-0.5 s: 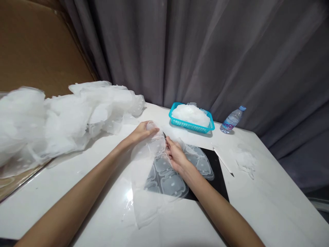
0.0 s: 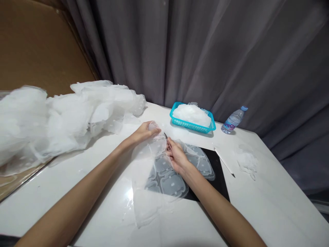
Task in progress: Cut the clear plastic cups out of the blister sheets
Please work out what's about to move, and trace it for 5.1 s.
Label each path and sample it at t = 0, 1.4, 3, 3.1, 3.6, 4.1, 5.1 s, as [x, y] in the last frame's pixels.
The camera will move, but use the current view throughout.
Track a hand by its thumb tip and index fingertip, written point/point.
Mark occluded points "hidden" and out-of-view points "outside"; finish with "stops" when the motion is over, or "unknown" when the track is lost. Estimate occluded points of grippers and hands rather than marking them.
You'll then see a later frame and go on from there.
red-handled thread snips: [167, 138] [165, 132] [205, 146] [213, 147] [220, 141] [220, 140] [227, 144]
clear two-row blister sheet: [194, 158] [196, 158] [197, 154] [197, 154] [209, 163] [203, 158] [220, 190]
large clear blister sheet: [157, 179] [157, 179] [107, 145] [98, 135] [100, 121] stops
left hand: [162, 130]/[158, 130] [164, 132]/[161, 131] [134, 105]/[118, 104] [129, 95]/[110, 98] [188, 148]/[196, 136] [181, 131]/[181, 125] [179, 96]/[178, 99]
right hand: [165, 134]/[168, 145] [164, 128]/[164, 139] [204, 149]/[196, 150] [214, 149]/[204, 150] [220, 142]/[217, 141] [217, 140]/[213, 140] [217, 140]/[218, 145]

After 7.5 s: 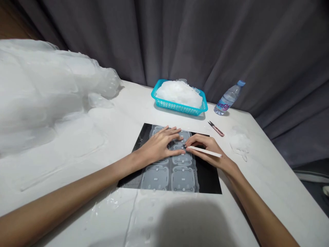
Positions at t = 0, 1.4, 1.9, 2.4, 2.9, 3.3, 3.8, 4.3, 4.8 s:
white craft knife: [204, 151] [202, 154] [204, 142] [207, 152] [222, 153] [200, 154] [203, 154] [194, 155] [203, 155]
left hand: [185, 153]/[183, 139] [186, 153]/[182, 139] [185, 152]/[177, 123] [177, 128]/[174, 137] [179, 138]/[174, 130] [179, 136]/[173, 128] [179, 136]/[172, 127] [186, 139]/[177, 130] [184, 139]/[177, 129]
right hand: [188, 148]/[186, 148] [187, 148]/[184, 150] [193, 130]/[186, 129] [192, 137]/[186, 134] [206, 133]/[192, 139] [187, 143]/[185, 145] [189, 143]/[186, 143] [189, 141]/[188, 145] [190, 143]/[190, 145]

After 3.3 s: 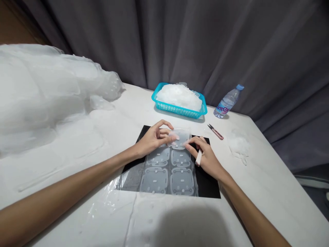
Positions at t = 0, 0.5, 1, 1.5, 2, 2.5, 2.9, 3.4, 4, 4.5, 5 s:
white craft knife: [199, 157] [202, 157] [193, 158] [202, 158] [199, 146] [205, 141] [187, 142] [188, 144] [187, 146] [184, 151] [197, 129]
left hand: [178, 139]/[172, 130] [178, 139]/[171, 129] [185, 142]/[176, 133] [182, 142]/[176, 131] [181, 142]/[176, 134] [172, 153]/[172, 136] [172, 156]/[170, 134] [168, 148]/[170, 134] [168, 148]/[169, 134] [168, 149]/[169, 134] [167, 148]/[164, 125]
right hand: [185, 146]/[184, 148] [187, 146]/[185, 146] [188, 144]/[187, 147] [189, 145]/[189, 147] [195, 137]/[196, 142] [202, 126]/[189, 134] [172, 142]/[172, 142] [173, 143]/[171, 144] [171, 144]/[170, 145] [171, 144]/[169, 146] [187, 119]/[181, 121]

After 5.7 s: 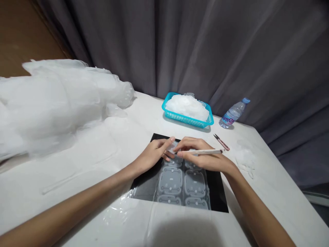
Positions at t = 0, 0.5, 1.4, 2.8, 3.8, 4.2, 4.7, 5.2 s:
white craft knife: [202, 152] [188, 148] [212, 132] [241, 141] [203, 147] [210, 167] [199, 192] [218, 162]
clear two-row blister sheet: [183, 175] [183, 175] [185, 173] [189, 173] [186, 174] [186, 173] [182, 173] [194, 173]
left hand: [178, 139]/[175, 151] [181, 146]/[180, 151] [177, 138]/[178, 143] [176, 136]/[174, 140] [182, 157]/[180, 159] [178, 144]/[172, 145] [163, 132]/[158, 124] [177, 150]/[175, 134]
right hand: [179, 153]/[174, 154] [178, 139]/[174, 132] [200, 131]/[199, 131] [218, 145]/[218, 150] [187, 143]/[189, 148] [198, 163]/[209, 165] [197, 189]/[205, 196] [216, 166]/[210, 165]

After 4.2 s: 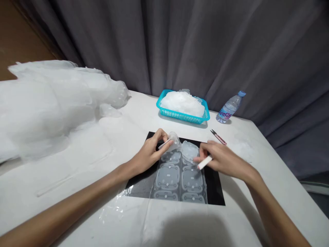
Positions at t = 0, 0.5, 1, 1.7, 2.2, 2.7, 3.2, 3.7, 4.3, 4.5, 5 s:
white craft knife: [205, 163] [195, 188] [213, 157] [197, 146] [156, 202] [217, 198] [203, 151] [200, 161] [194, 167] [194, 171] [192, 175]
clear two-row blister sheet: [180, 170] [177, 170] [189, 169] [171, 164] [175, 163] [187, 173] [185, 176] [184, 180] stops
left hand: [172, 141]/[166, 143] [158, 131]/[153, 123] [171, 148]/[170, 132] [134, 142]/[131, 146] [169, 148]/[165, 146] [178, 154]/[174, 152] [177, 160]/[178, 149] [175, 170]/[176, 154] [175, 170]/[176, 153] [175, 171]/[175, 153] [176, 169]/[174, 155]
right hand: [193, 160]/[204, 161] [193, 186]/[201, 192] [211, 161]/[205, 161] [192, 148]/[189, 146] [166, 181]/[164, 183] [205, 198]/[211, 203] [184, 150]/[185, 154] [180, 161]/[181, 162] [178, 163]/[176, 164] [178, 163]/[176, 164] [178, 164]/[173, 156]

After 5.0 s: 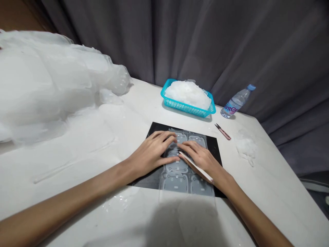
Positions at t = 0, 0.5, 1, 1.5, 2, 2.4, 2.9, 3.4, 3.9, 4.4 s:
white craft knife: [196, 167] [212, 128] [213, 145] [184, 142] [194, 128] [198, 144] [197, 142] [198, 124] [207, 172] [203, 168]
clear plastic cup: [179, 139] [194, 125] [174, 146] [174, 149] [176, 147] [177, 148] [176, 148] [179, 149] [182, 150] [179, 152]
left hand: [180, 160]/[177, 147] [175, 160]/[174, 161] [177, 141]/[176, 143] [176, 140]/[178, 147] [174, 143]/[172, 147] [176, 143]/[171, 147] [181, 146]/[181, 148] [182, 153]/[183, 151] [182, 152]/[182, 151] [185, 144]/[182, 148]
right hand: [182, 156]/[177, 147] [201, 120]/[195, 123] [184, 155]/[174, 156] [171, 135]/[171, 138] [183, 122]/[184, 133] [190, 150]/[186, 149] [193, 143]/[188, 145] [201, 126]/[195, 123] [191, 154]/[189, 154] [187, 153]/[187, 150]

